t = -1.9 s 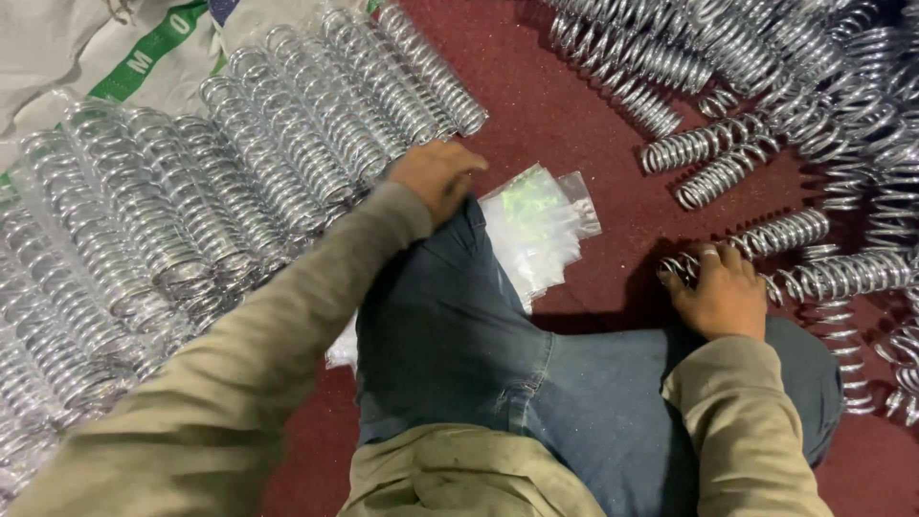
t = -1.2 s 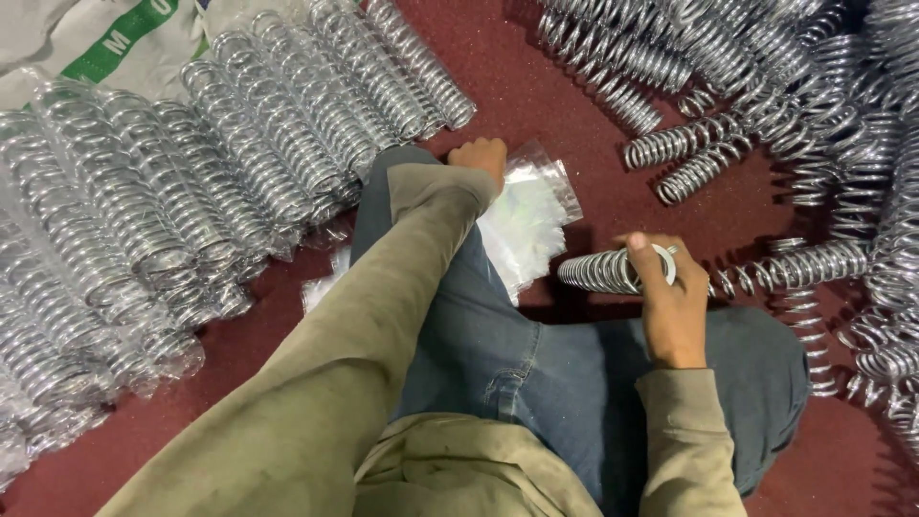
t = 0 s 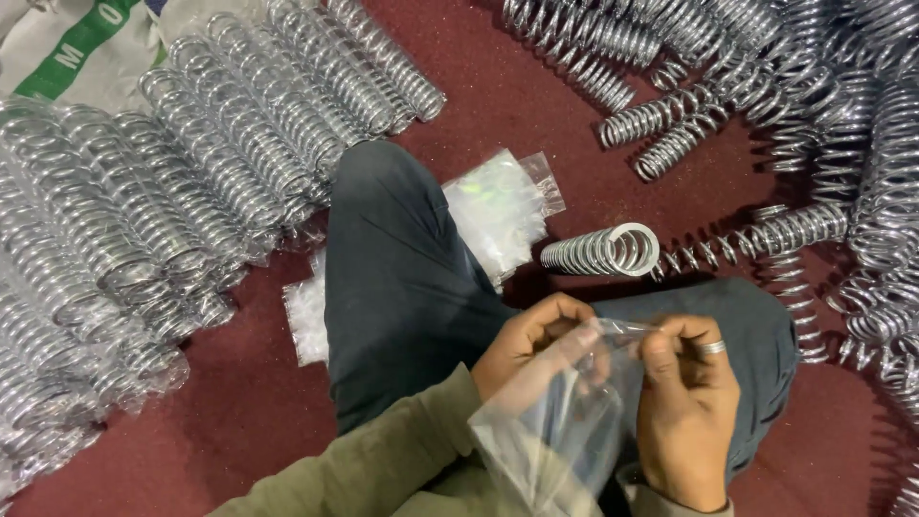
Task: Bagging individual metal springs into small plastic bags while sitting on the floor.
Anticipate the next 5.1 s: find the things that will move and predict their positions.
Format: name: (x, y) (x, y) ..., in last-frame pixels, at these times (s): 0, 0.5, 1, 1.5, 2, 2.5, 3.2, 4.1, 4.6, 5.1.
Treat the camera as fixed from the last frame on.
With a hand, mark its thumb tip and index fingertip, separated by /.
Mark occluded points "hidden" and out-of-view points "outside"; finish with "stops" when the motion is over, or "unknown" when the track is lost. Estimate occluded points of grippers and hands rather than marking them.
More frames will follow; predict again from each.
chrome coil spring: (600, 253) (600, 253) (600, 253) (600, 253) (612, 252) (609, 262) (586, 306) (366, 68) (389, 48) (389, 48)
chrome coil spring: (754, 240) (754, 240) (754, 240) (754, 240) (754, 240) (754, 240) (754, 240) (754, 240) (677, 239) (621, 259)
small clear plastic bag: (560, 414) (578, 356) (694, 294) (614, 236) (617, 242) (607, 251) (587, 305) (365, 68) (389, 48) (389, 48)
left hand: (593, 331)/(596, 338) (600, 250)/(600, 260) (614, 209)/(612, 224) (552, 237)/(544, 239) (583, 272)/(583, 229) (601, 297)/(605, 234) (629, 355)/(624, 298) (338, 116)/(380, 88) (501, 192)/(487, 153) (506, 177)/(541, 164)
right hand: (654, 336)/(659, 343) (659, 270)/(662, 285) (645, 241)/(643, 240) (568, 242)/(593, 221) (561, 288)/(591, 257) (649, 236)/(640, 229) (619, 320)/(615, 269) (651, 296)/(670, 262) (631, 240)/(682, 216) (598, 230)/(611, 232)

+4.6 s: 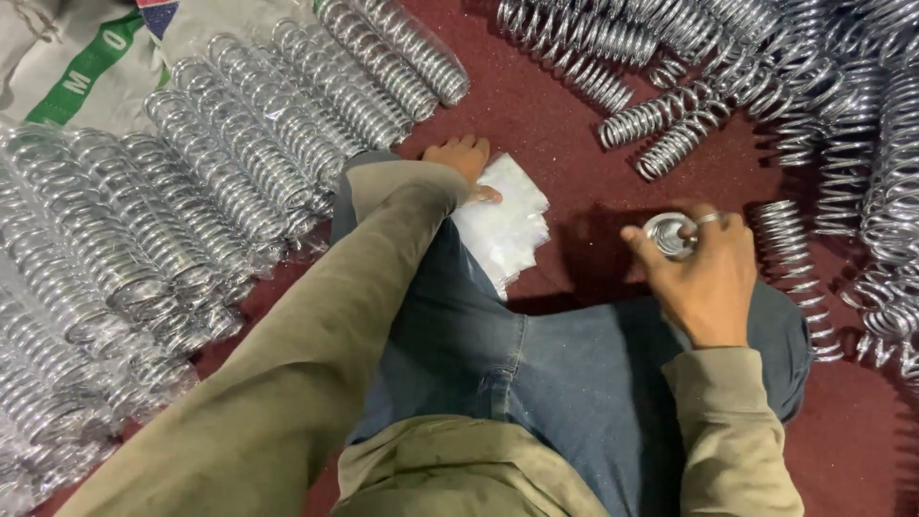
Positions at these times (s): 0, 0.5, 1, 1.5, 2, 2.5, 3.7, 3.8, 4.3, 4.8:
chrome coil spring: (671, 237) (613, 257) stops
small clear plastic bag: hidden hidden (502, 213) (560, 250) (565, 369) (598, 418) (612, 278) (591, 275) (626, 269) (631, 261)
left hand: (497, 195)/(483, 157) (502, 180)/(535, 167) (514, 191)/(508, 180) (608, 201)/(567, 206) (586, 326)/(574, 310) (614, 351)/(614, 345) (565, 235)/(568, 243) (565, 244)/(566, 251) (545, 257)/(557, 230) (588, 281)/(595, 237)
right hand: (626, 239)/(677, 213) (590, 230)/(604, 232) (598, 239)/(634, 221) (573, 287)/(658, 225) (605, 328)/(617, 324) (680, 338)/(686, 346) (649, 239)/(660, 221) (644, 239)/(660, 217) (606, 261)/(653, 222) (660, 238)/(663, 241)

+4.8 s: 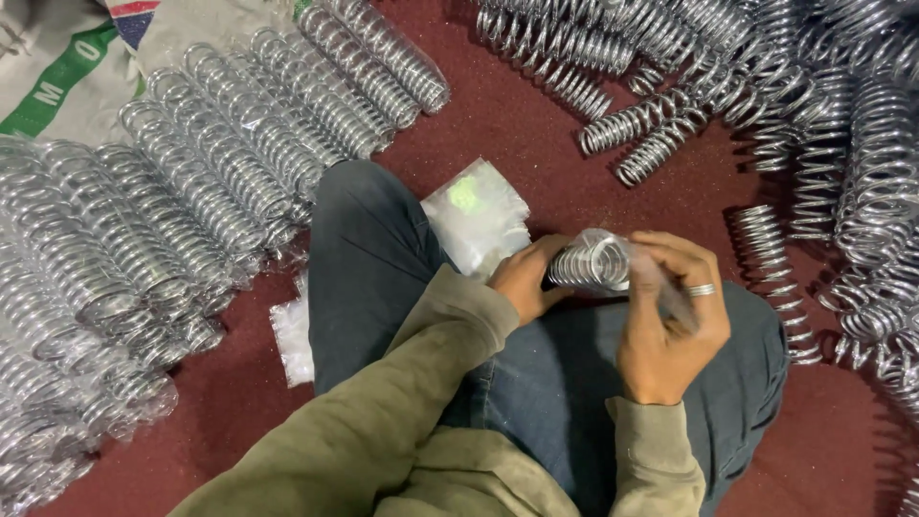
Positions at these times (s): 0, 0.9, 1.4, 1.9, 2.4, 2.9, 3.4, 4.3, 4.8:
chrome coil spring: (590, 264) (543, 218) (565, 319) (564, 337) (445, 117) (359, 65) (340, 67) stops
chrome coil spring: (665, 145) (665, 145) (665, 145) (665, 145) (665, 145) (665, 145) (662, 142) (638, 237) (567, 232)
small clear plastic bag: (609, 269) (542, 216) (559, 329) (559, 341) (442, 118) (358, 65) (340, 67) stops
small clear plastic bag: hidden hidden hidden hidden hidden hidden hidden (473, 196) (487, 144)
left hand: (572, 286)/(578, 242) (544, 257)/(519, 221) (588, 316)/(607, 281) (609, 371)/(632, 328) (431, 154)/(505, 128) (400, 130)/(397, 98) (472, 204)/(461, 175) (451, 187)/(442, 181) (464, 130)/(477, 115)
right hand: (634, 246)/(638, 250) (558, 268)/(561, 230) (571, 313)/(567, 309) (618, 340)/(616, 294) (626, 317)/(645, 295) (634, 203)/(659, 192) (619, 154)/(660, 148) (569, 236)/(609, 219) (541, 253)/(581, 223)

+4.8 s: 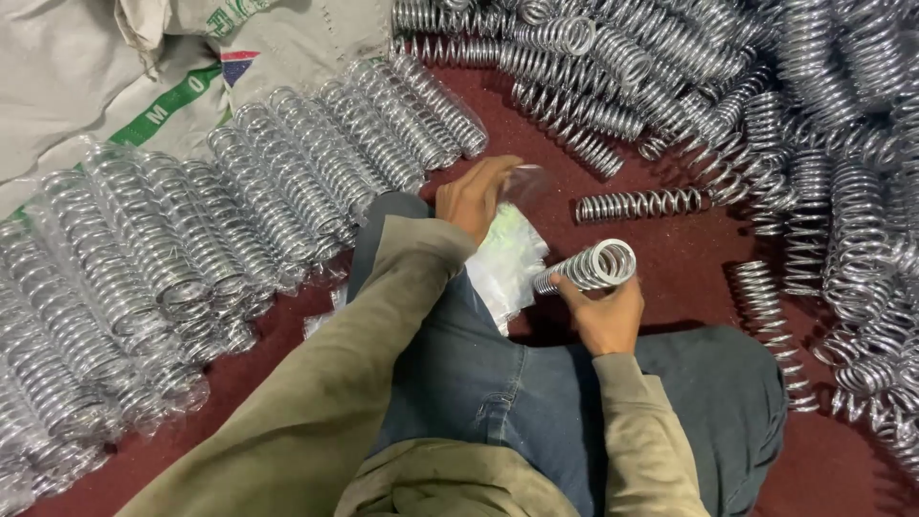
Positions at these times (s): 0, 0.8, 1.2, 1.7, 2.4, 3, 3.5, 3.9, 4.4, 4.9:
chrome coil spring: (586, 270) (587, 267) (587, 267) (587, 267) (587, 267) (589, 271) (590, 260) (576, 245) (585, 269) (600, 261)
small clear plastic bag: (523, 190) (570, 388) (556, 379) (604, 317) (576, 274) (583, 271) (590, 258) (567, 251) (583, 271) (597, 261)
left hand: (504, 176)/(516, 165) (579, 330)/(581, 326) (563, 284)/(557, 329) (597, 234)/(594, 246) (544, 263)/(539, 269) (543, 267)/(534, 269) (567, 299)/(556, 263) (570, 316)/(548, 252) (587, 280)/(595, 268) (581, 268)/(585, 278)
right hand: (562, 287)/(598, 264) (602, 322)/(616, 328) (616, 322)/(613, 331) (643, 252)/(638, 256) (586, 279)/(579, 284) (581, 282)/(583, 267) (571, 315)/(573, 288) (617, 270)/(592, 260) (593, 289)/(608, 269) (632, 259)/(638, 262)

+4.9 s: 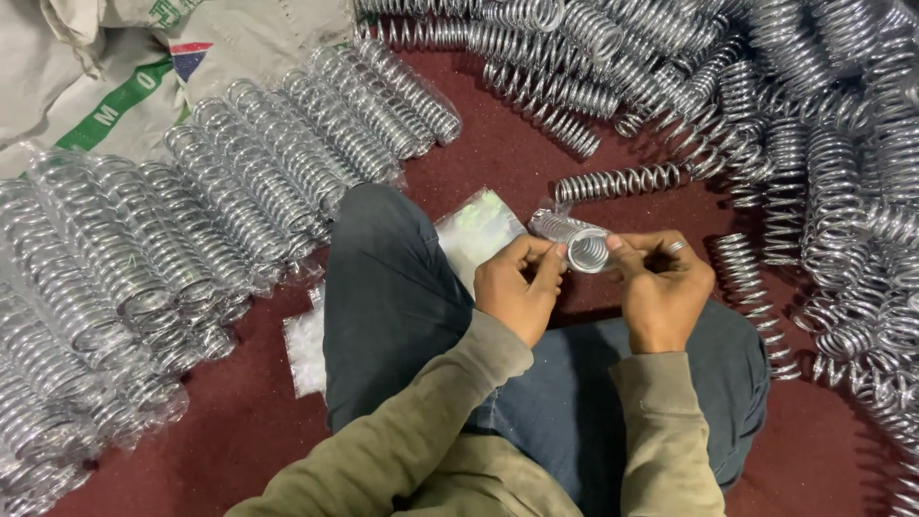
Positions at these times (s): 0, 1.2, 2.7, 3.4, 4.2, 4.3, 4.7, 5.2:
chrome coil spring: (573, 240) (562, 311) (332, 122) stops
chrome coil spring: (622, 184) (622, 184) (632, 203) (645, 260) (595, 279) (595, 277) (593, 282) (598, 276)
small clear plastic bag: (573, 240) (564, 317) (332, 124) stops
small clear plastic bag: hidden hidden hidden hidden (483, 227) (483, 226) (519, 209) (585, 394)
left hand: (558, 248)/(562, 258) (591, 359)/(605, 299) (373, 165)/(370, 152) (436, 180)/(420, 174) (467, 204)/(447, 195) (462, 209)/(450, 208) (496, 188)/(509, 191) (564, 318)/(589, 341)
right hand: (609, 236)/(616, 238) (591, 330)/(595, 283) (583, 250)/(584, 219) (618, 260)/(624, 264) (552, 287)/(576, 258) (551, 291)/(579, 258) (580, 275)/(665, 235) (688, 318)/(672, 320)

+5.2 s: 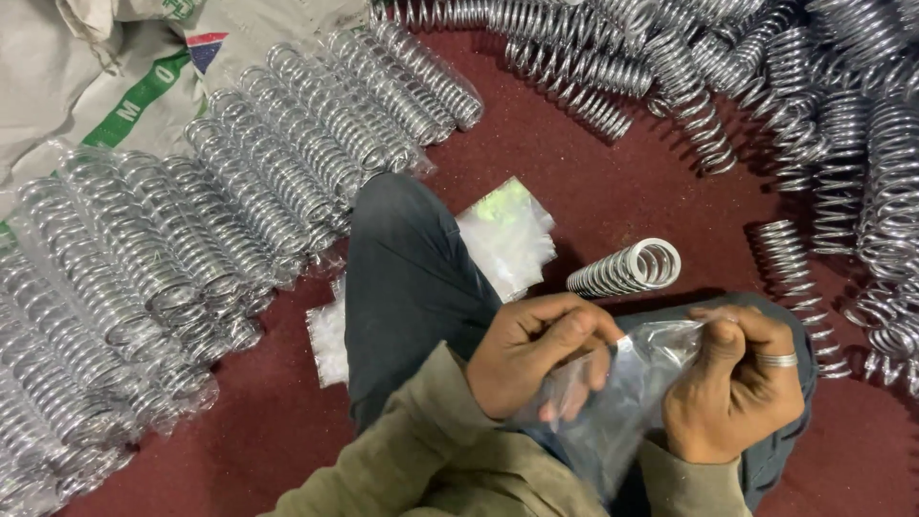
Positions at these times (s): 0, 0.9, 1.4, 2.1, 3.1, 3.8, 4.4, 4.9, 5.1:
chrome coil spring: (625, 270) (625, 270) (625, 270) (625, 270) (651, 205) (612, 295) (593, 307) (371, 92) (370, 90)
small clear plastic bag: (615, 399) (603, 352) (656, 280) (624, 263) (662, 197) (607, 298) (589, 308) (369, 95) (368, 93)
left hand: (593, 319)/(620, 344) (616, 254)/(618, 259) (637, 214)/(634, 236) (585, 258)/(585, 264) (610, 280)/(588, 247) (625, 299)/(635, 304) (605, 344)/(615, 309) (426, 168)/(407, 111) (425, 155)/(409, 112)
right hand: (731, 320)/(711, 320) (670, 270)/(665, 278) (680, 267)/(671, 258) (629, 265)/(623, 274) (582, 303)/(608, 270) (608, 300)/(607, 300) (609, 327)/(625, 284) (612, 350)/(633, 332) (614, 318)/(627, 300)

